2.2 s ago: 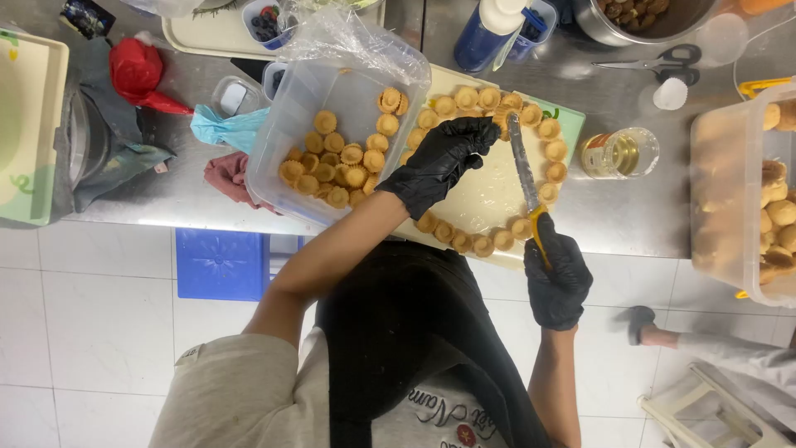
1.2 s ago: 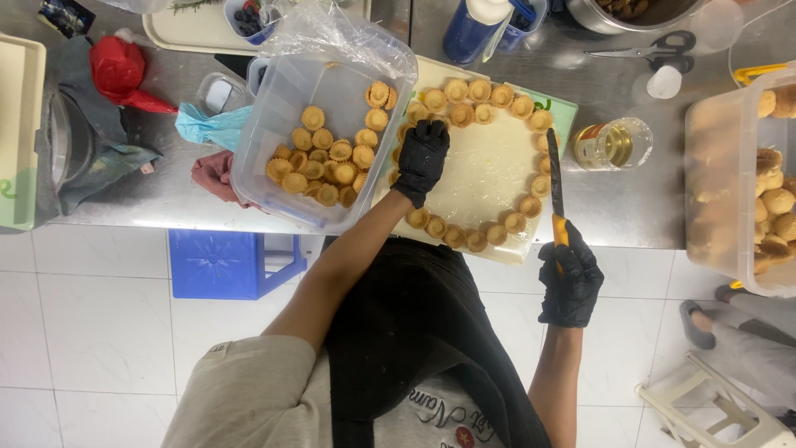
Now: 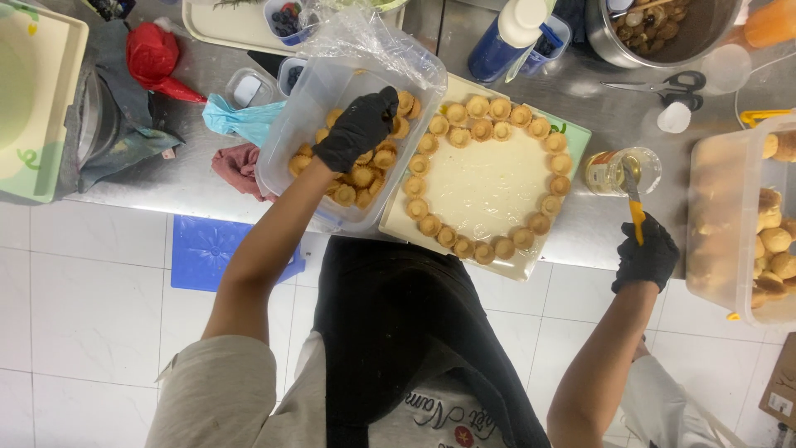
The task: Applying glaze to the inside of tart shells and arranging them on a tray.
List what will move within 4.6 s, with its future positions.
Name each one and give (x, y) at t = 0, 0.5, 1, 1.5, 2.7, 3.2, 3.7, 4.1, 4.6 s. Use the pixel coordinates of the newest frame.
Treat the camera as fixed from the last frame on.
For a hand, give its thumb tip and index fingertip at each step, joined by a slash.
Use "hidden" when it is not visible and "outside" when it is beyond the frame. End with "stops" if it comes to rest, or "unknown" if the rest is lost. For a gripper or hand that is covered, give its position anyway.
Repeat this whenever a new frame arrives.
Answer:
yellow-handled knife: (634, 203) (642, 223) (541, 209) (534, 218) (546, 225) (525, 216) (506, 222) (557, 240) (556, 230)
small tart shell: (398, 126) (526, 151) (524, 145) (492, 172) (449, 152) stops
small tart shell: hidden hidden hidden hidden hidden (425, 135) (486, 160) (486, 171) (440, 174)
left hand: (389, 121)/(394, 99) (504, 153)/(515, 155) (511, 158)/(520, 151) (492, 183)/(490, 170) (375, 144)/(371, 135) (405, 141)/(412, 135) (463, 167)/(470, 167) (459, 181)/(466, 177) (443, 192)/(441, 186)
right hand: (654, 219)/(643, 214) (638, 257)/(627, 239) (550, 248)/(549, 233) (541, 252)/(542, 237) (557, 257)/(555, 241) (549, 264)/(551, 247) (512, 274)/(525, 253) (561, 282)/(576, 269) (558, 273)/(570, 259)

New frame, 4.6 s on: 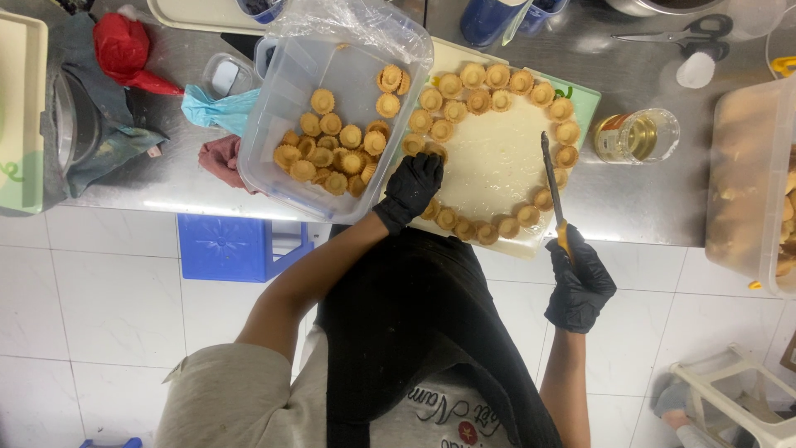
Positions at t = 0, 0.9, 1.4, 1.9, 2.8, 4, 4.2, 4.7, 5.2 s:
yellow-handled knife: (556, 205) (660, 189) (647, 167) (639, 165) (537, 195) (567, 211) (625, 196) (636, 160) (644, 173)
small tart shell: hidden hidden (345, 141) (454, 156) (504, 134) (431, 170) stops
left hand: (437, 171)/(435, 164) (357, 153)/(356, 152) (348, 157)/(341, 138) (436, 162)/(455, 136) (490, 148)/(496, 137) (434, 196)/(430, 187) (447, 204)/(446, 187) (352, 139)/(351, 139) (359, 117)/(368, 113)
right hand: (560, 251)/(572, 235) (662, 214)/(663, 199) (661, 183)/(653, 183) (653, 178)/(644, 173) (537, 246)/(546, 233) (587, 254)/(576, 235) (638, 230)/(627, 216) (642, 175)/(639, 166) (649, 207)/(638, 189)

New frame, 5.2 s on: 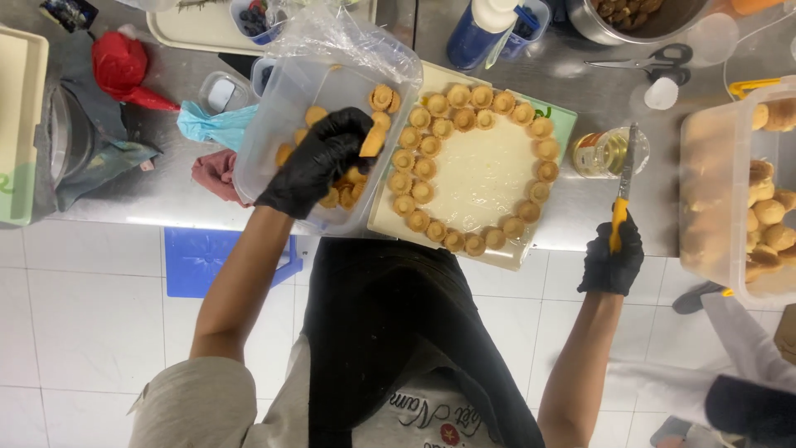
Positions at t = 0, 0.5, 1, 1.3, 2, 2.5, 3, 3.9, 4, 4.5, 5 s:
yellow-handled knife: (623, 193) (540, 206) (537, 215) (551, 221) (555, 221) (634, 206) (618, 180) (594, 189) (576, 189) (490, 179) (489, 188)
small tart shell: (372, 141) (500, 140) (487, 152) (464, 206) (447, 209) (438, 211) stops
small tart shell: hidden hidden hidden hidden hidden hidden hidden hidden (347, 137) (388, 116) (445, 119)
left hand: (360, 135)/(368, 132) (473, 154)/(484, 145) (458, 172)/(466, 156) (457, 221)/(456, 216) (450, 201)/(459, 177) (426, 136)/(422, 112) (345, 161)/(344, 160) (345, 144)/(349, 133) (346, 136)/(346, 124) (359, 128)/(374, 120) (435, 137)/(440, 129)
right hand: (629, 224)/(618, 208) (551, 259)/(564, 241) (541, 265)/(552, 251) (569, 269)/(564, 245) (568, 262)/(565, 243) (640, 226)/(639, 215) (631, 194)/(623, 189) (605, 226)/(594, 200) (590, 226)/(575, 199) (513, 226)/(513, 198) (499, 240)/(508, 217)

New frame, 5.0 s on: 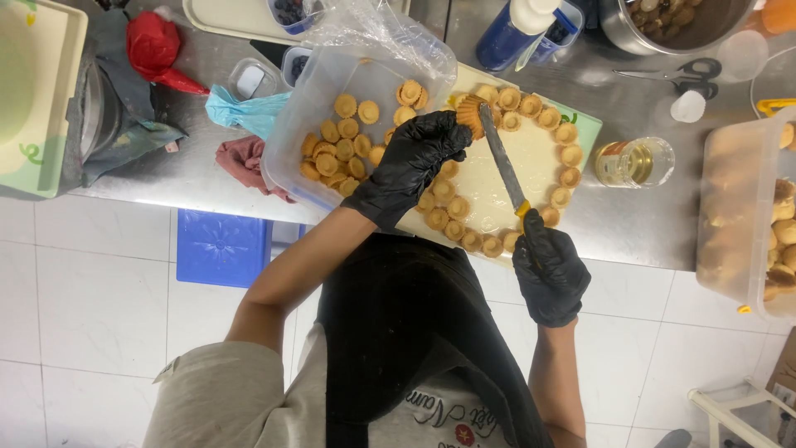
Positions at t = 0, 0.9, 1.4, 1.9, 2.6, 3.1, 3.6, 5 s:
yellow-handled knife: (512, 188) (607, 248) (626, 242) (635, 191) (647, 206) (547, 202) (541, 207) (628, 198)
small tart shell: (471, 117) (527, 140) (521, 135) stops
small tart shell: hidden hidden hidden hidden (389, 108) (463, 138) (503, 146) (533, 152)
left hand: (460, 134)/(466, 127) (517, 156)/(522, 149) (543, 186)/(559, 150) (397, 134)/(401, 131) (388, 114)/(392, 100) (443, 136)/(458, 117) (481, 153)/(490, 130) (512, 181)/(528, 164)
right hand: (519, 241)/(531, 218) (605, 292)/(609, 270) (624, 279)/(626, 263) (639, 210)/(637, 199) (649, 238)/(639, 223) (558, 249)/(566, 222) (543, 267)/(557, 255) (631, 224)/(632, 213)

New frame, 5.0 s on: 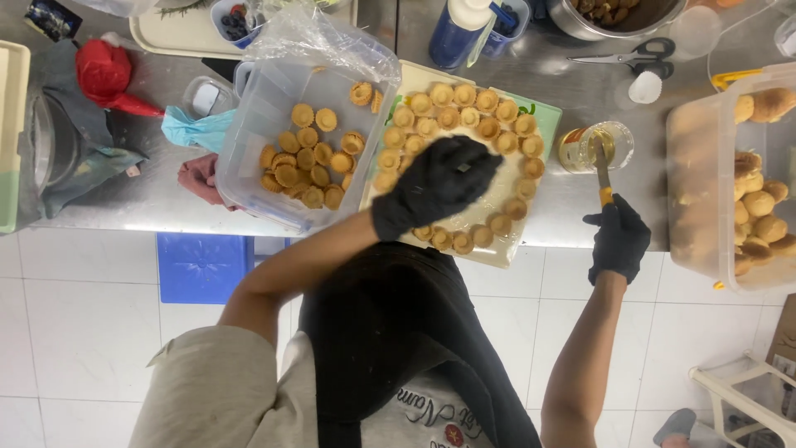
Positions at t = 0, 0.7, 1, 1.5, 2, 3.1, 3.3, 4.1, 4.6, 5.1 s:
yellow-handled knife: (603, 180) (595, 183) (592, 187) (509, 199) (623, 223) (591, 171) (596, 175) (601, 158) (609, 165) (522, 194)
small tart shell: hidden hidden (394, 122) (471, 126) (512, 161) (517, 168) stops
small tart shell: hidden hidden hidden hidden hidden hidden (364, 104) (371, 124) (420, 128) (487, 130)
clear jar of glaze: (595, 147) (595, 147) (595, 147) (595, 147) (595, 147) (574, 148) (578, 142) (594, 135) (600, 129) (600, 129)
left hand: (486, 174)/(499, 156) (368, 104)/(363, 95) (383, 129)/(384, 122) (456, 138)/(462, 138) (505, 171)/(508, 154) (371, 108)/(365, 97) (352, 128)/(358, 99) (356, 133)/(359, 126) (391, 139)/(402, 128) (468, 140)/(477, 130)
right hand: (608, 206)/(609, 195) (610, 206)/(600, 196) (601, 220)/(591, 204) (517, 251)/(526, 232) (613, 272)/(618, 247) (600, 179)/(592, 179) (611, 187)/(598, 184) (610, 168)/(601, 167) (615, 192)/(604, 183) (526, 255)/(538, 237)

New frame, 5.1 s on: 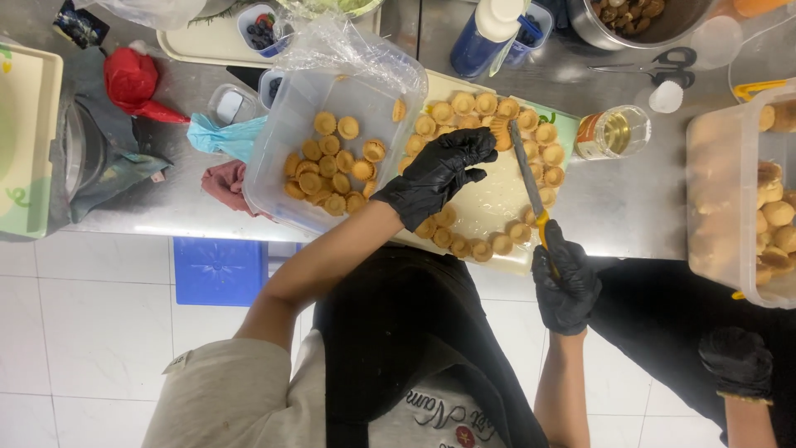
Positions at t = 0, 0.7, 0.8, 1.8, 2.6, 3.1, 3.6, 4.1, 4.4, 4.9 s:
yellow-handled knife: (535, 199) (625, 218) (637, 233) (616, 154) (611, 174) (610, 188) (532, 199) (608, 218) (610, 224) (620, 161)
small tart shell: (500, 134) (530, 192) (526, 196) stops
small tart shell: hidden hidden hidden hidden (378, 129) (477, 139) (496, 138) (512, 209) (509, 210) (504, 207)
left hand: (481, 145)/(490, 135) (523, 201)/(527, 186) (512, 209)/(520, 203) (352, 120)/(350, 108) (375, 138)/(367, 132) (453, 148)/(462, 140) (475, 154)/(482, 140) (494, 222)/(504, 218) (500, 221)/(505, 216) (469, 195)/(486, 176)
right hand: (537, 259)/(550, 241) (628, 270)/(617, 262) (637, 282)/(624, 271) (630, 165)/(621, 165) (615, 198)/(608, 190) (613, 228)/(615, 203) (536, 257)/(540, 242) (599, 264)/(616, 245) (603, 268)/(614, 248) (630, 175)/(627, 169)

